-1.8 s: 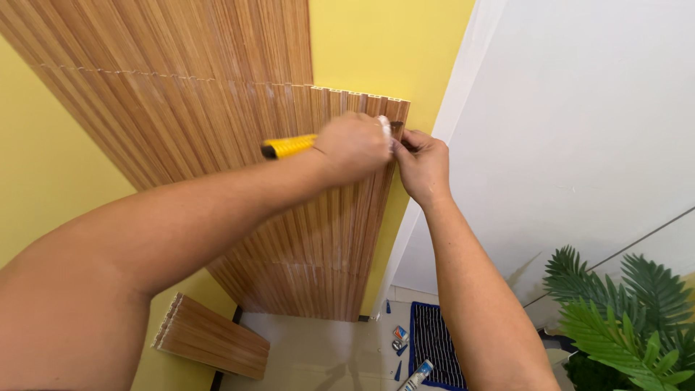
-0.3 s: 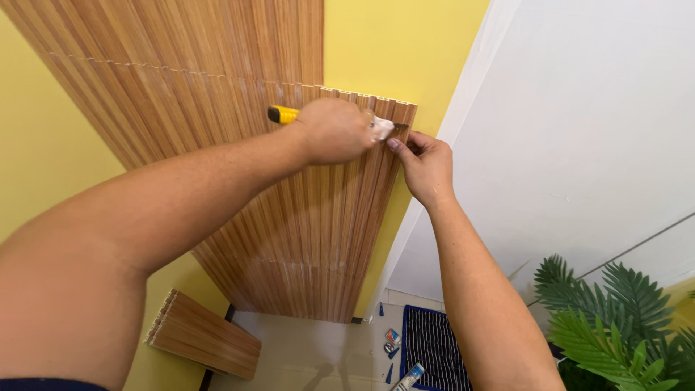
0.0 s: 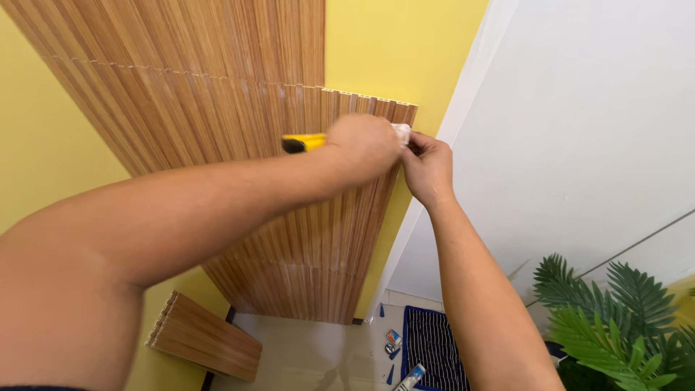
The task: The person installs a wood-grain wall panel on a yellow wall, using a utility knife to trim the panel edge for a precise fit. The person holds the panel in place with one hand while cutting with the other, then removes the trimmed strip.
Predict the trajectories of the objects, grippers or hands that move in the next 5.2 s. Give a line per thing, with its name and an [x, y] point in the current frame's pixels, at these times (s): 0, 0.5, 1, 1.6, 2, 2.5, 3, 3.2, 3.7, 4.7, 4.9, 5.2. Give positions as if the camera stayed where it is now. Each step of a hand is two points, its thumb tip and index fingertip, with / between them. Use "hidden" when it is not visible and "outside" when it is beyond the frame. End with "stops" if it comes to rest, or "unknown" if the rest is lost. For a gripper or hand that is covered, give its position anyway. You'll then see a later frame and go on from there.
yellow utility knife: [339, 138] [314, 151] [328, 131] [328, 131] [325, 129] [328, 135] [339, 139] [328, 133] [327, 133] [327, 130] [320, 125] [326, 132]
left hand: [384, 148]/[383, 145] [366, 152]/[370, 145] [357, 145]/[363, 135] [363, 144]/[378, 132] [358, 144]/[372, 131] [373, 144]/[373, 137] [385, 145]/[384, 141] [374, 143]/[373, 139] [370, 144]/[374, 138] [370, 149]/[366, 144] [370, 144]/[360, 141] [379, 147]/[368, 145]

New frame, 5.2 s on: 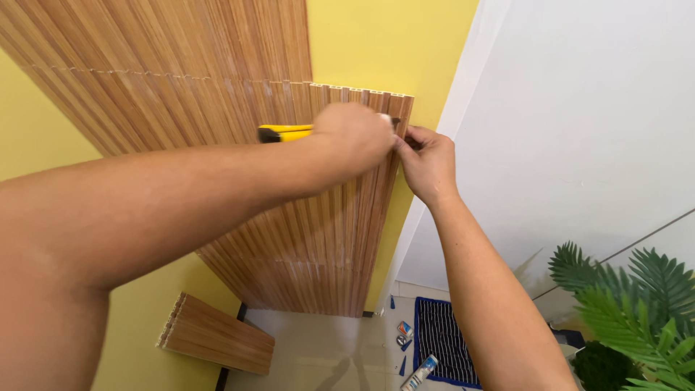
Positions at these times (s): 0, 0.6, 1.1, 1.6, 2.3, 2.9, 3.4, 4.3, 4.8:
yellow utility knife: [320, 129] [306, 159] [287, 197] [310, 210] [320, 221] [326, 233] [314, 232] [315, 215] [311, 213]
left hand: [377, 143]/[365, 141] [330, 121]/[321, 124] [300, 156]/[332, 171] [356, 201]/[355, 205] [368, 221]/[381, 218] [371, 225]/[391, 230] [310, 195]/[345, 247] [330, 187]/[338, 231] [336, 196]/[343, 235]
right hand: [391, 135]/[392, 132] [392, 138]/[394, 136] [399, 140]/[401, 140] [401, 139]/[402, 138] [402, 140]/[401, 139] [400, 138]/[401, 138] [402, 139]/[428, 131] [368, 195]/[364, 179] [383, 187]/[377, 186]

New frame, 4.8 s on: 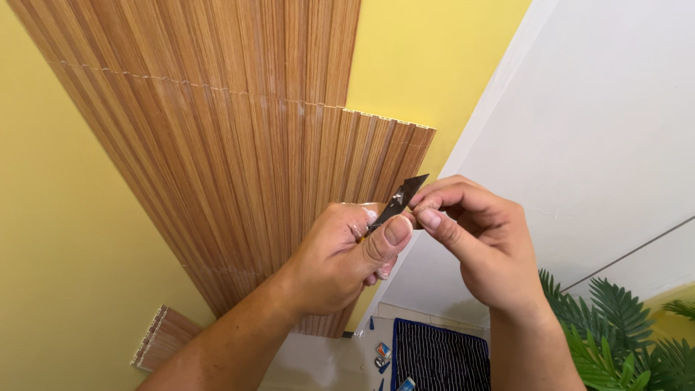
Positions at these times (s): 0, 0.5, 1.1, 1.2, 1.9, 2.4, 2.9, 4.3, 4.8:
yellow utility knife: [365, 237] [371, 231] [369, 235] [370, 235] [370, 235] [373, 232] [367, 226] [364, 222] [358, 222]
left hand: [402, 224]/[389, 261] [388, 214]/[379, 260] [395, 217]/[381, 260] [392, 218]/[379, 260] [389, 231]/[377, 265] [380, 227]/[376, 267] [372, 201]/[395, 237] [370, 173]/[382, 229] [362, 169]/[405, 204]
right hand: [429, 215]/[423, 213] [421, 229]/[422, 213] [419, 209]/[416, 219] [421, 209]/[415, 223] [415, 223]/[414, 221] [428, 231]/[418, 218] [408, 213]/[404, 202] [401, 205]/[407, 190] [447, 181]/[425, 190]

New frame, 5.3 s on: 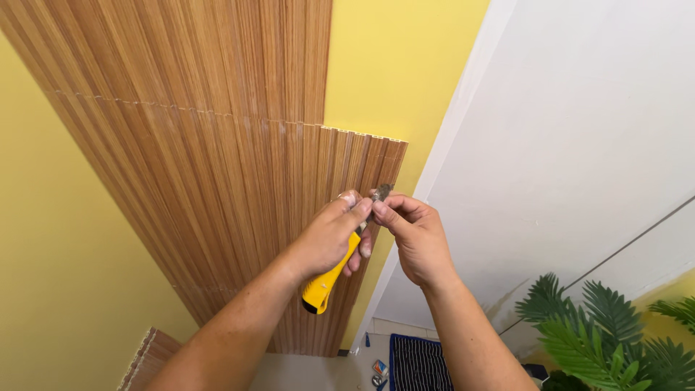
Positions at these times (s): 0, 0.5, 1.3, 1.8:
yellow utility knife: [350, 243] [344, 202] [329, 164] [327, 162]
left hand: [367, 201]/[370, 217] [359, 194]/[351, 207] [358, 172]/[369, 155] [360, 171]/[368, 156]
right hand: [383, 207]/[377, 207] [385, 194]/[386, 190] [388, 166]/[393, 166] [387, 166]/[393, 173]

